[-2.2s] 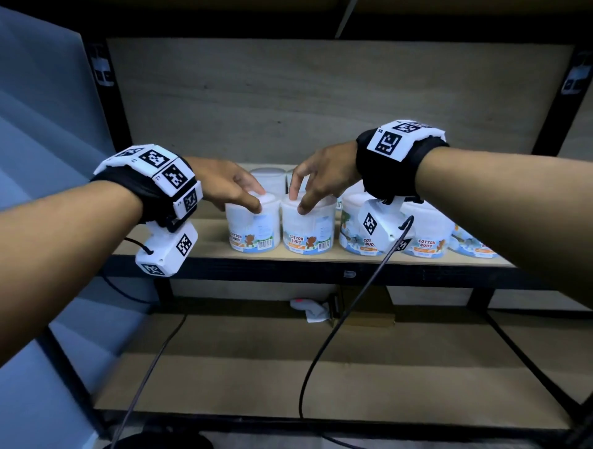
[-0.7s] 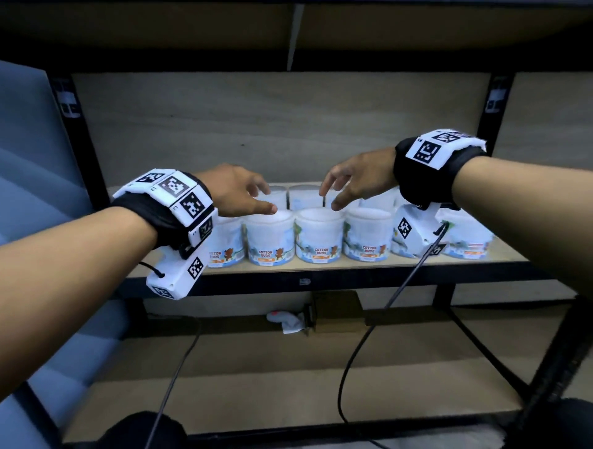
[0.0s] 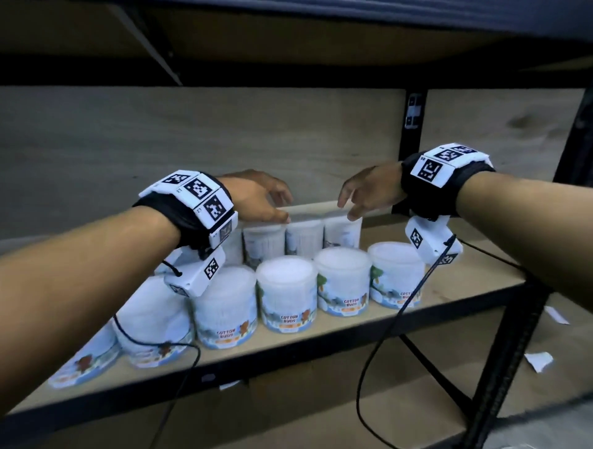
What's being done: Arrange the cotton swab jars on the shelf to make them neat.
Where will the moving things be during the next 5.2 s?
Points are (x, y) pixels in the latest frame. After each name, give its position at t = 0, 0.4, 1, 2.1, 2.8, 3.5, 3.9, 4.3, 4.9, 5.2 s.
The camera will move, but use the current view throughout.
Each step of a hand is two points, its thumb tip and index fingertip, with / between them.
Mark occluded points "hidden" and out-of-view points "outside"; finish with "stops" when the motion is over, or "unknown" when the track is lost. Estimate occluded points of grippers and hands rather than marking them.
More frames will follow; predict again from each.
cotton buds jar: (304, 238) (304, 238) (304, 237) (305, 240) (306, 240) (311, 241) (317, 240) stops
cotton buds jar: (342, 232) (342, 232) (341, 233) (342, 234) (342, 234) (348, 236) (353, 237) (358, 239) (365, 241) (365, 241)
left hand: (291, 219)/(292, 205) (307, 224)/(313, 209) (310, 232)/(321, 217) (326, 226)/(307, 215) (327, 226)/(307, 220) (331, 231)/(302, 219) (333, 235)/(311, 226) (337, 239)/(311, 231) (335, 241)/(312, 236) (326, 239)/(313, 225)
right hand: (344, 222)/(340, 211) (338, 215)/(336, 205) (336, 225)/(332, 215) (344, 226)/(331, 220) (347, 230)/(326, 217) (351, 232)/(330, 222) (356, 234)/(336, 226) (363, 236)/(341, 230) (366, 239)/(344, 232) (368, 232)/(347, 229)

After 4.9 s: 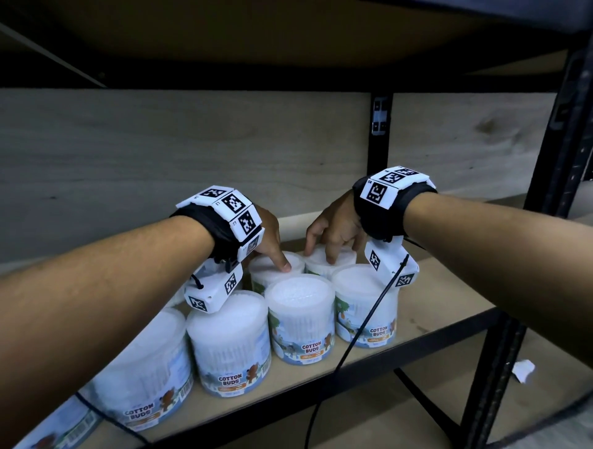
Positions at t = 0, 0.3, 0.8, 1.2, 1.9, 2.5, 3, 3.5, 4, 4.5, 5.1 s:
cotton buds jar: (275, 272) (272, 272) (261, 274) (261, 274) (261, 274) (261, 274) (261, 274) (261, 274) (261, 274) (261, 274) hidden
cotton buds jar: (170, 290) (170, 290) (170, 290) (170, 290) (162, 279) (167, 279) (168, 280) (166, 281) (162, 286) (157, 293) (151, 299)
left hand: (293, 267)/(269, 261) (282, 265)/(270, 248) (204, 250)/(205, 224) (162, 267)/(175, 235) (159, 272)/(185, 249) (172, 279)/(153, 265) (168, 271)/(177, 244) (172, 266)/(172, 257) (170, 275)/(175, 263) (164, 293)/(177, 276) (149, 299)/(166, 292)
right hand: (329, 263)/(306, 254) (331, 254)/(309, 251) (270, 238)/(257, 233) (197, 247)/(205, 232) (189, 262)/(202, 245) (229, 262)/(197, 257) (193, 261)/(195, 244) (211, 270)/(188, 253) (213, 270)/(190, 257) (214, 284)/(190, 269) (210, 284)/(187, 274)

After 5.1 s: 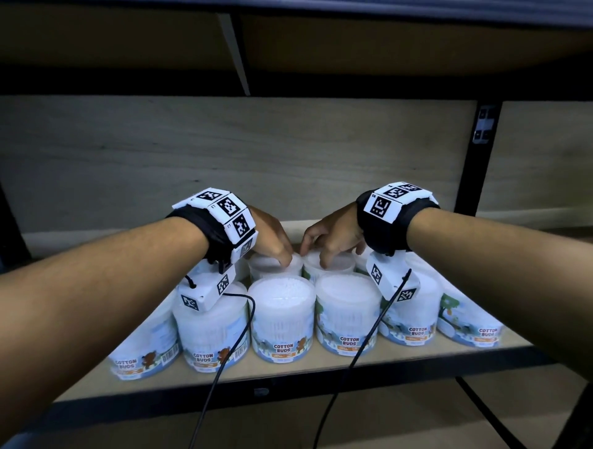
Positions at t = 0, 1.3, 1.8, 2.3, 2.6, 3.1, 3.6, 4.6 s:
cotton buds jar: (275, 268) (234, 267) stops
cotton buds jar: (329, 266) (312, 265) stops
cotton buds jar: hidden (174, 262) (175, 264) (177, 264) (176, 265) (177, 265) (178, 266) (158, 274)
left hand: (286, 266)/(289, 264) (176, 255)/(192, 237) (184, 255)/(191, 238) (185, 257)/(170, 246) (188, 253)/(201, 237) (194, 249)/(198, 236) (195, 254)/(184, 240) (180, 270)/(182, 256)
right hand: (327, 263)/(305, 252) (203, 247)/(208, 235) (211, 253)/(203, 240) (233, 251)/(208, 246) (204, 251)/(203, 238) (218, 251)/(207, 240) (223, 255)/(205, 245) (207, 270)/(194, 260)

